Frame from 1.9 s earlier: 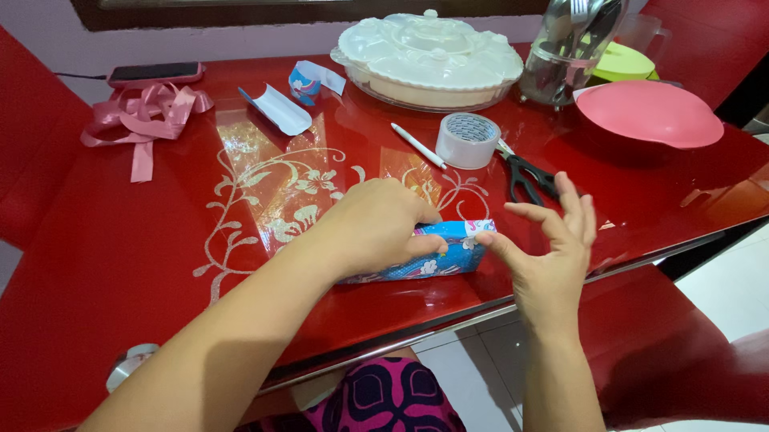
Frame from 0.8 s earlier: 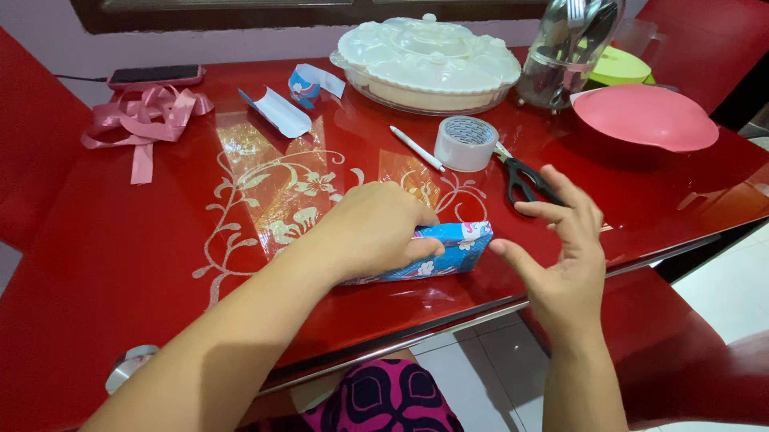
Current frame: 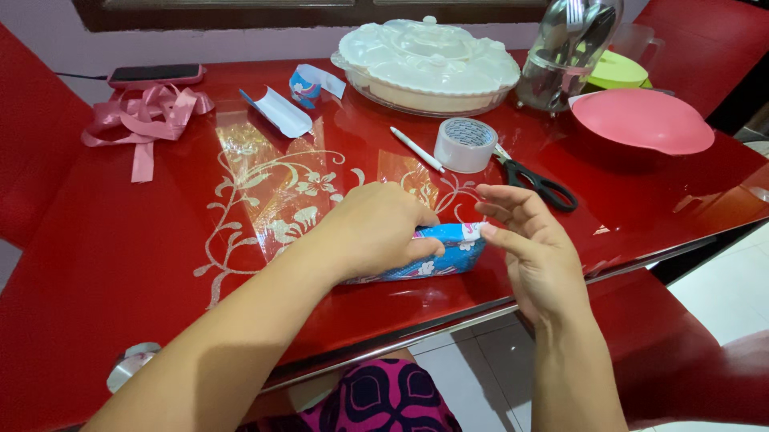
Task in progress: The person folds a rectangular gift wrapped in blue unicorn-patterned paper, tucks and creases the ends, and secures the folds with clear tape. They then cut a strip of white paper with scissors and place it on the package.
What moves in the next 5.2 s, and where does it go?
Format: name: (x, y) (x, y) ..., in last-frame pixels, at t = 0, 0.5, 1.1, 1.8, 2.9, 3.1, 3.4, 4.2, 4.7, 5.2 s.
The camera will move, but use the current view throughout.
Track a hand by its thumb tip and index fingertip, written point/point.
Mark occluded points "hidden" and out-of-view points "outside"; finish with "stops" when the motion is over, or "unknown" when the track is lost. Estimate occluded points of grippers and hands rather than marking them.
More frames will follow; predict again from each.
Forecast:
gift wrapped in blue unicorn paper: (417, 256) (416, 256) (417, 255) (422, 252) (391, 241) (388, 240) (389, 241) (391, 236) (391, 233) (406, 224)
left hand: (435, 253)/(432, 235) (434, 253)/(429, 238) (436, 252)/(428, 235) (438, 251)/(428, 234) (357, 248)/(365, 228) (353, 242)/(364, 226) (352, 241)/(365, 231) (354, 239)/(361, 225) (355, 248)/(375, 223) (360, 244)/(374, 221)
right hand: (485, 230)/(488, 190) (456, 232)/(468, 190) (454, 246)/(494, 189) (484, 235)/(518, 192) (383, 240)/(374, 221) (380, 242)/(374, 220) (380, 235)/(376, 220) (379, 236)/(375, 221) (393, 229)/(388, 212) (593, 280)/(618, 237)

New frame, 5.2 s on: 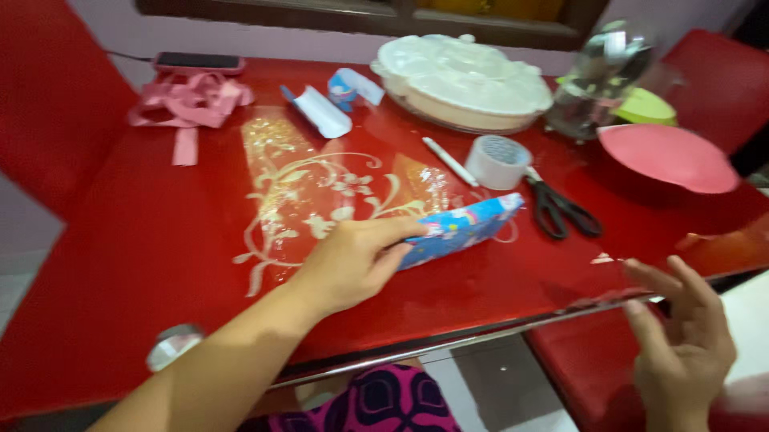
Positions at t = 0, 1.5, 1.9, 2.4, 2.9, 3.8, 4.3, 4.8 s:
small piece of clear tape: hidden (570, 311) (572, 336) (469, 280) (438, 236) (433, 236) stops
right hand: (628, 304)/(656, 265) (585, 313)/(586, 310) (599, 341)/(595, 334) (496, 281)/(495, 280) (452, 236)/(456, 237) (445, 235)/(450, 233) stops

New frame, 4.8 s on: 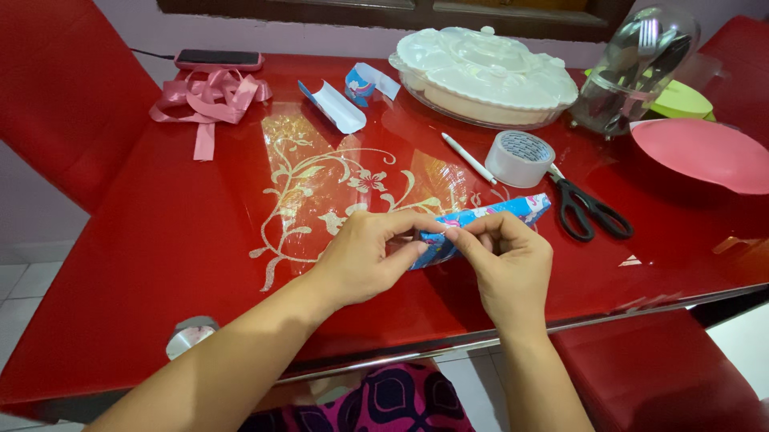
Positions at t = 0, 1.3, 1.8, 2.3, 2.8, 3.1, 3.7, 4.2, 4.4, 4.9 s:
gift wrapped in blue unicorn paper: (476, 230) (479, 229) (477, 233) (477, 237) (476, 235) (479, 235) (480, 235) (502, 222) (521, 224) (477, 204)
left hand: (424, 245)/(443, 227) (435, 241)/(436, 229) (431, 240)/(432, 226) (431, 244)/(434, 231) (435, 244)/(436, 233) (433, 243)/(433, 231) (433, 243)/(436, 227) (442, 250)/(464, 222) (456, 267)/(486, 257) (447, 251)/(423, 192)
right hand: (454, 230)/(463, 234) (462, 233)/(470, 224) (482, 235)/(519, 211) (455, 240)/(536, 174) (454, 228)/(497, 173) (455, 232)/(502, 175) (451, 240)/(473, 189) (640, 230)/(578, 236) (624, 224)/(583, 224) (552, 220)/(530, 208)

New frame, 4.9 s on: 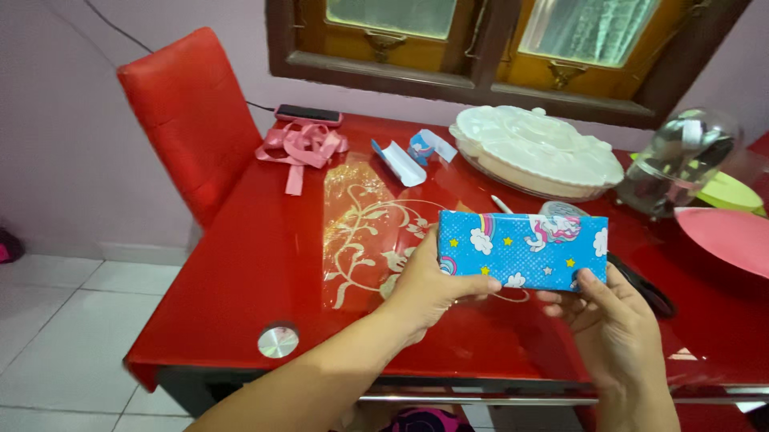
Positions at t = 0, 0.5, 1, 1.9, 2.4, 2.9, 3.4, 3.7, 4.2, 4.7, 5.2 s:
gift wrapped in blue unicorn paper: (523, 251) (489, 257) (460, 292) (463, 310) (465, 322) (470, 281) (454, 278) (433, 283) (431, 304) stops
left hand: (496, 285)/(477, 235) (461, 293)/(451, 245) (467, 306)/(479, 273) (465, 253)/(473, 240) (482, 245)/(465, 250) (452, 238)/(455, 218) (432, 234)/(438, 218) (414, 221)/(420, 209) (388, 237)/(385, 221) (385, 233)/(377, 224) (384, 234)/(377, 232)
right hand: (589, 272)/(569, 261) (561, 269)/(548, 256) (520, 248)/(507, 238) (471, 277)/(457, 269) (471, 277)/(461, 275) (494, 239)/(499, 203) (472, 245)/(477, 211) (454, 250)/(462, 214) (433, 247)/(429, 236) (416, 175)/(431, 176) (441, 160)/(439, 165)

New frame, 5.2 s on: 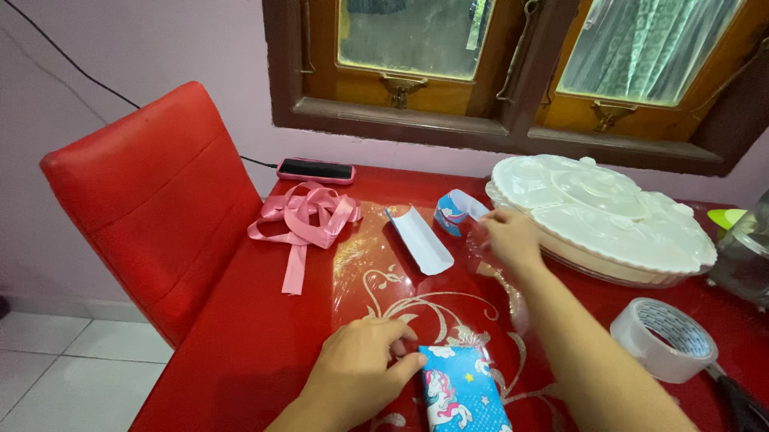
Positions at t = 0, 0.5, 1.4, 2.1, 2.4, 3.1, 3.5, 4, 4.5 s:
long white and blue wrapping paper strip: (458, 210) (457, 210) (461, 211) (449, 334) (438, 385) (536, 328) (497, 337) (471, 349) (488, 322)
left hand: (418, 363)/(406, 351) (421, 363)/(412, 351) (423, 359)/(413, 348) (443, 348)/(430, 273) (451, 388)/(433, 292) (410, 357)/(424, 345) (437, 354)/(450, 332) (451, 368)/(462, 307) (473, 311)/(472, 304)
right hand: (478, 225)/(475, 229) (479, 236)/(468, 207) (482, 201)/(477, 210) (498, 302)/(473, 288) (467, 339)/(471, 332) (561, 299)/(547, 280) (502, 255)/(507, 222) (481, 306)/(463, 286) (523, 303)/(488, 293)

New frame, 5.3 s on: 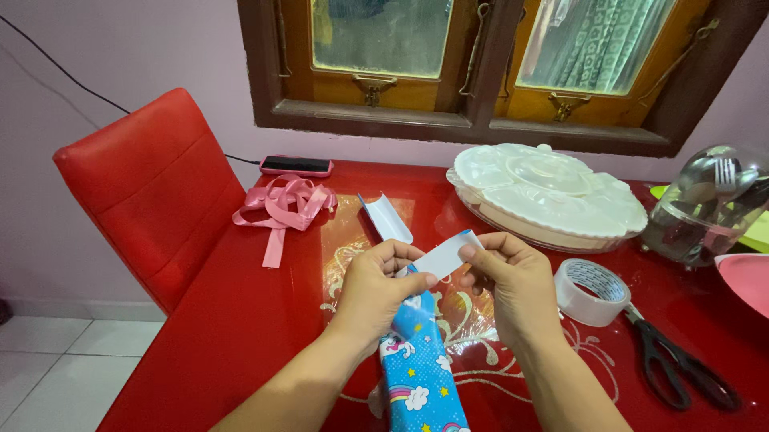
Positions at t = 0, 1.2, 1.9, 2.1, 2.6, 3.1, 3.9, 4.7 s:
long white and blue wrapping paper strip: (430, 270) (405, 304) (365, 360) (366, 362) (369, 363) (368, 363) (368, 356) (379, 359)
left hand: (432, 280)/(428, 263) (418, 283)/(414, 284) (389, 331)/(371, 335) (389, 334)/(368, 335) (390, 335)/(374, 335) (389, 337)/(372, 336) (417, 306)/(414, 308) (431, 286)/(426, 298)
right hand: (469, 247)/(466, 245) (454, 263)/(455, 271) (424, 303)/(426, 308) (420, 306)/(425, 310) (421, 306)/(427, 307) (423, 308)/(431, 311) (436, 282)/(435, 291) (441, 278)/(446, 295)

